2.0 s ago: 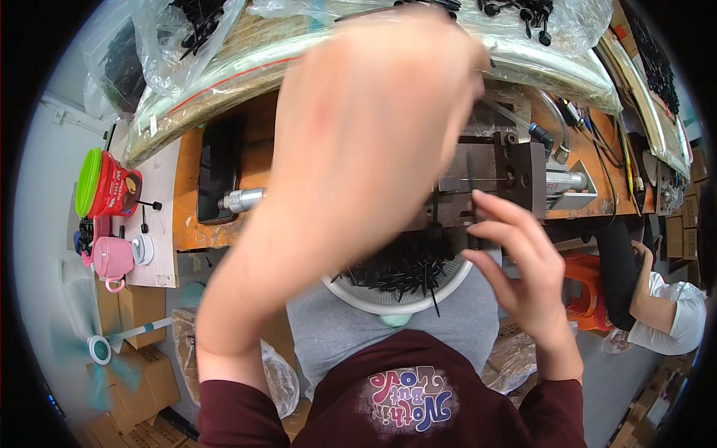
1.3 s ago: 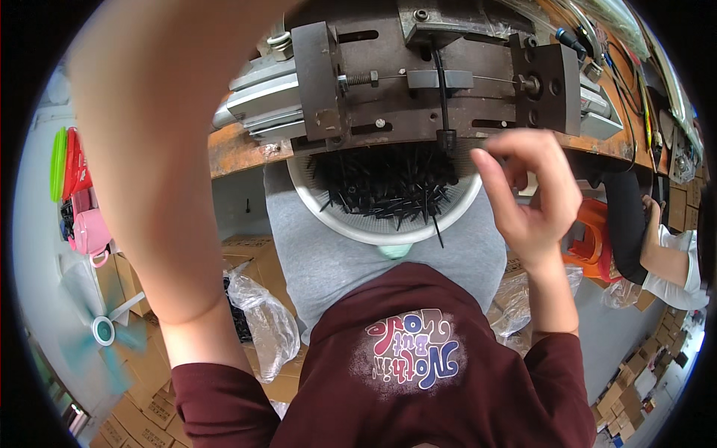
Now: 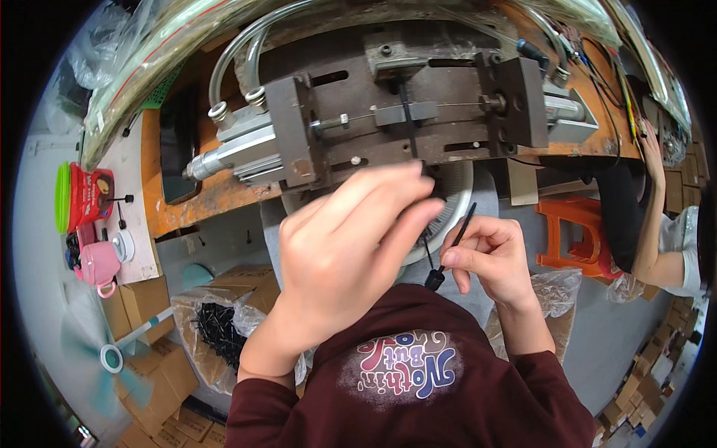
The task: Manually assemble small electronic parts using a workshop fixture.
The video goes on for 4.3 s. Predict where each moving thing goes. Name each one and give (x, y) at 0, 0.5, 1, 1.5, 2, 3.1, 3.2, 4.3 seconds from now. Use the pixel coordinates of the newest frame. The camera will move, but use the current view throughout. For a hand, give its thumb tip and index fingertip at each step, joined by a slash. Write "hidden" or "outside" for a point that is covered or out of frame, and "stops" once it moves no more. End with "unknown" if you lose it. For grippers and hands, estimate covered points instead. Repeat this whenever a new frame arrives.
black plastic stem with cap: (450, 253) (422, 230) hidden hidden hidden hidden hidden hidden
black plastic stem with cap: hidden hidden hidden hidden outside (411, 134) (411, 134) hidden
black plastic stem with cap: hidden hidden hidden hidden outside (440, 140) (437, 143) hidden
black plastic stem with cap: hidden hidden hidden hidden outside (455, 140) (467, 141) (409, 126)
left hand: (419, 214)/(418, 191) (403, 281)/(389, 262) unknown
right hand: (444, 254)/(446, 251) (429, 249)/(430, 228) (465, 240)/(463, 221) unknown

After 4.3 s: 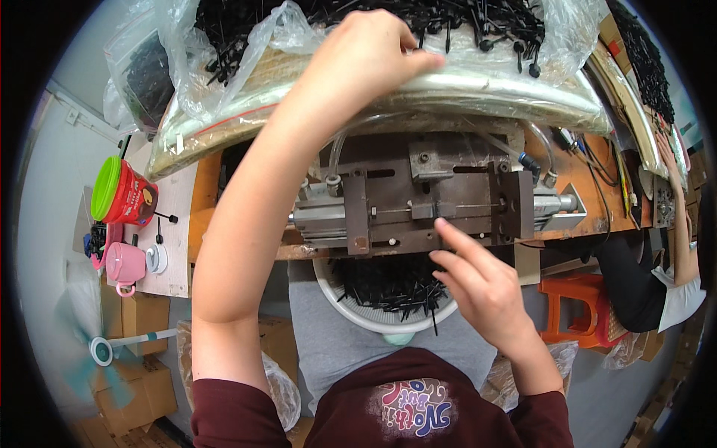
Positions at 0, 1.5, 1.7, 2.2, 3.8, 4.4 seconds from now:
black plastic stem with cap: hidden (440, 218) (438, 209) (436, 204) hidden hidden
left hand: (436, 66)/(409, 48) (439, 296)/(445, 272) (438, 279)/(444, 259) (434, 267)/(441, 243) (464, 303)/(456, 252) (411, 243)/(406, 174)
right hand: (445, 277)/(444, 258) (441, 48)/(406, 30) (457, 49)/(446, 37) (508, 72)/(510, 89) outside/(522, 1) (475, 133)/(467, 130)

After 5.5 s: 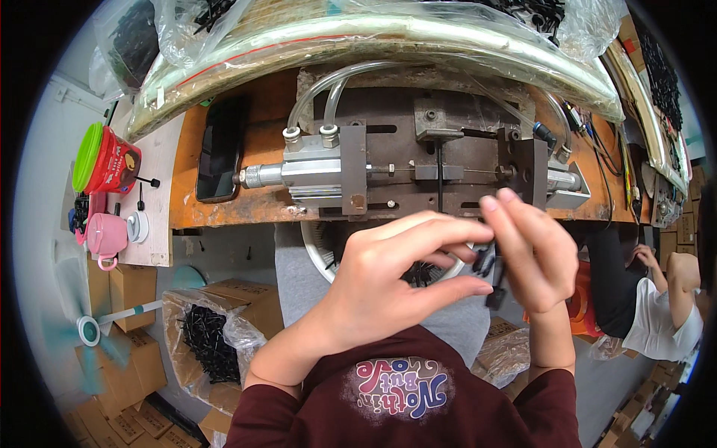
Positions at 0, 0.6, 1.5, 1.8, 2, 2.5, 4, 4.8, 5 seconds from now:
black plastic stem with cap: (484, 258) (441, 163) hidden hidden hidden hidden hidden hidden hidden
black plastic stem with cap: (497, 280) (558, 245) (441, 178) (443, 193) hidden hidden hidden hidden hidden
black plastic stem with cap: hidden hidden hidden (417, 32) (453, 116) (437, 163) hidden hidden hidden
black plastic stem with cap: hidden hidden hidden hidden hidden (511, 9) (439, 165) hidden hidden
black plastic stem with cap: hidden hidden hidden hidden hidden hidden (559, 170) (437, 170) (438, 169)
left hand: (476, 282)/(483, 235) (442, 235)/(443, 213) outside (419, 79)/(411, 45) (444, 216)/(456, 178) (435, 234)/(438, 216) (439, 234)/(442, 214) outside outside
right hand: (497, 236)/(493, 198) (509, 270)/(548, 175) (448, 226)/(450, 219) (475, 155)/(495, 123) outside (499, 7)/outside (566, 200)/(561, 151) (436, 234)/(444, 218) (438, 238)/(445, 218)

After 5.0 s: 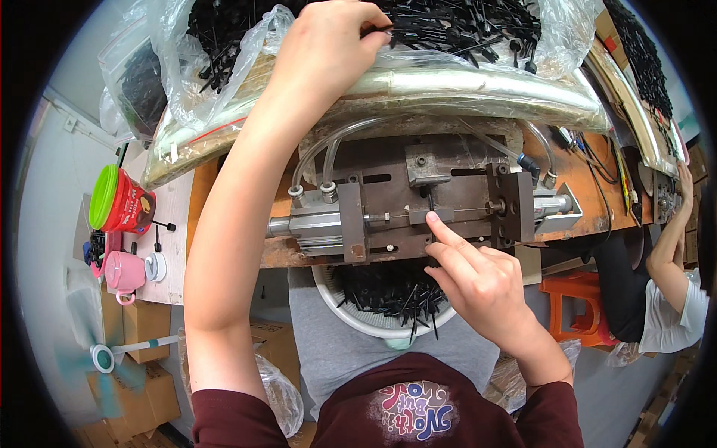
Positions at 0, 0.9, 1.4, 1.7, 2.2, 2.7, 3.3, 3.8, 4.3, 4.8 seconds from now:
black plastic stem with cap: (378, 29) (430, 203) hidden hidden hidden hidden hidden hidden hidden hidden
black plastic stem with cap: hidden hidden hidden (481, 227) (433, 224) (432, 209) hidden hidden hidden hidden
small bunch of black plastic stems: hidden (473, 44) (543, 69) (478, 158) (507, 175) (521, 243) (513, 234) (509, 247) (537, 214) (484, 246)
black plastic stem with cap: hidden hidden hidden hidden hidden hidden (431, 214) (434, 235) hidden hidden
black plastic stem with cap: hidden hidden hidden hidden hidden hidden (517, 229) (493, 256) (434, 211) hidden
left hand: (383, 38)/(385, 25) (434, 270)/(437, 252) (454, 258)/(456, 221) (471, 262)/(473, 205) (435, 294)/(448, 261) (431, 275)/(434, 251) (433, 280)/(436, 259) (463, 301)/(467, 279) (437, 275)/(438, 255) (440, 254)/(438, 231)
right hand: (436, 273)/(440, 255) (469, 57)/(465, 40) (527, 74)/(522, 50) (479, 216)/(478, 180) (515, 205)/(519, 192) (505, 230)/(532, 176) (509, 228)/(511, 199) (488, 246)/(495, 226) (583, 209)/(529, 176) (481, 291)/(488, 263)

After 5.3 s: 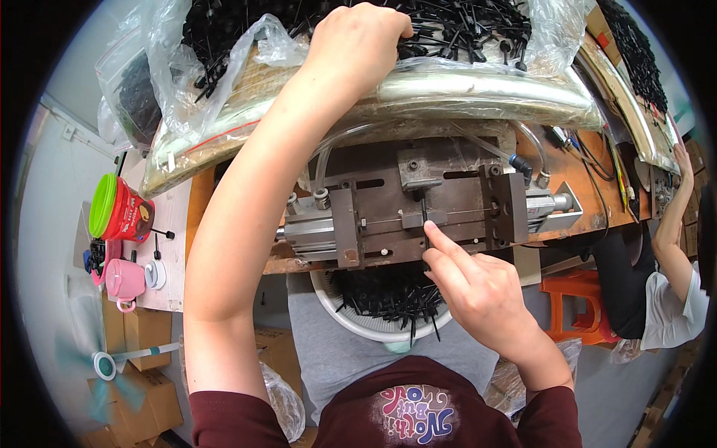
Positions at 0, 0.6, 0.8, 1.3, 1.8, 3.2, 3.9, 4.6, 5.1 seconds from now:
black plastic stem with cap: hidden (412, 175) (429, 202) (426, 203) (427, 204) hidden hidden hidden hidden
bunch of black plastic stems: hidden hidden hidden (441, 51) (477, 22) (526, 231) (534, 238) (521, 252) (506, 247)
black plastic stem with cap: hidden hidden hidden hidden hidden (475, 231) (432, 252) (427, 218) hidden
left hand: (390, 43)/(398, 33) (411, 237)/(417, 196) (419, 283)/(424, 258) (428, 273)/(430, 255) (427, 273)/(429, 257) (430, 274)/(431, 253) (435, 314)/(439, 288) (445, 287)/(438, 253) (434, 301)/(433, 269)
right hand: (443, 278)/(438, 258) (478, 169)/(475, 133) (496, 34)/(465, 18) (464, 57)/(433, 35) (461, 31)/(454, 27) (519, 210)/(500, 222) (517, 228)/(504, 216) (524, 224)/(508, 233) (512, 221)/(485, 219)

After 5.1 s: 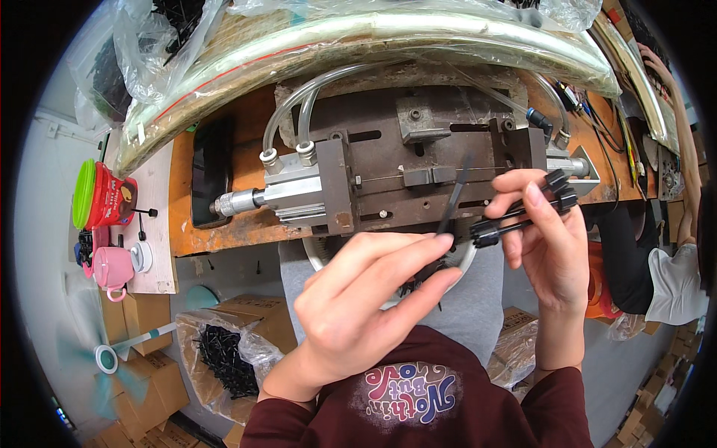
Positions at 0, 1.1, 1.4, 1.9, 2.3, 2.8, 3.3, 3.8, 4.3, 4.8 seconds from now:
bunch of black plastic stems: (524, 213) (544, 234) (537, 240) (552, 199) (570, 216) (498, 271) (548, 228) (516, 214) (454, 198) (431, 178)
black plastic stem with cap: (453, 204) (431, 173) (432, 173) hidden hidden hidden hidden hidden hidden hidden
black plastic stem with cap: hidden hidden (516, 264) (436, 199) (432, 166) (432, 195) hidden hidden hidden hidden
black plastic stem with cap: hidden hidden hidden hidden hidden (473, 255) (425, 171) (432, 169) (432, 193) hidden
left hand: (441, 274)/(442, 237) (443, 244)/(440, 221) (454, 261)/(454, 224) (443, 273)/(446, 246) (438, 240)/(438, 217) (459, 285)/(458, 240) (432, 243)/(432, 221) (433, 243)/(436, 218) (388, 21)/outside (420, 3)/outside
right hand: (533, 183)/(500, 178) (535, 245)/(536, 233) (522, 244)/(528, 235) (539, 195)/(520, 180) (550, 206)/(553, 188) (483, 225)/(468, 182) (525, 268)/(548, 157) (483, 257)/(511, 218) (454, 248)/(463, 231) (434, 244)/(443, 226)

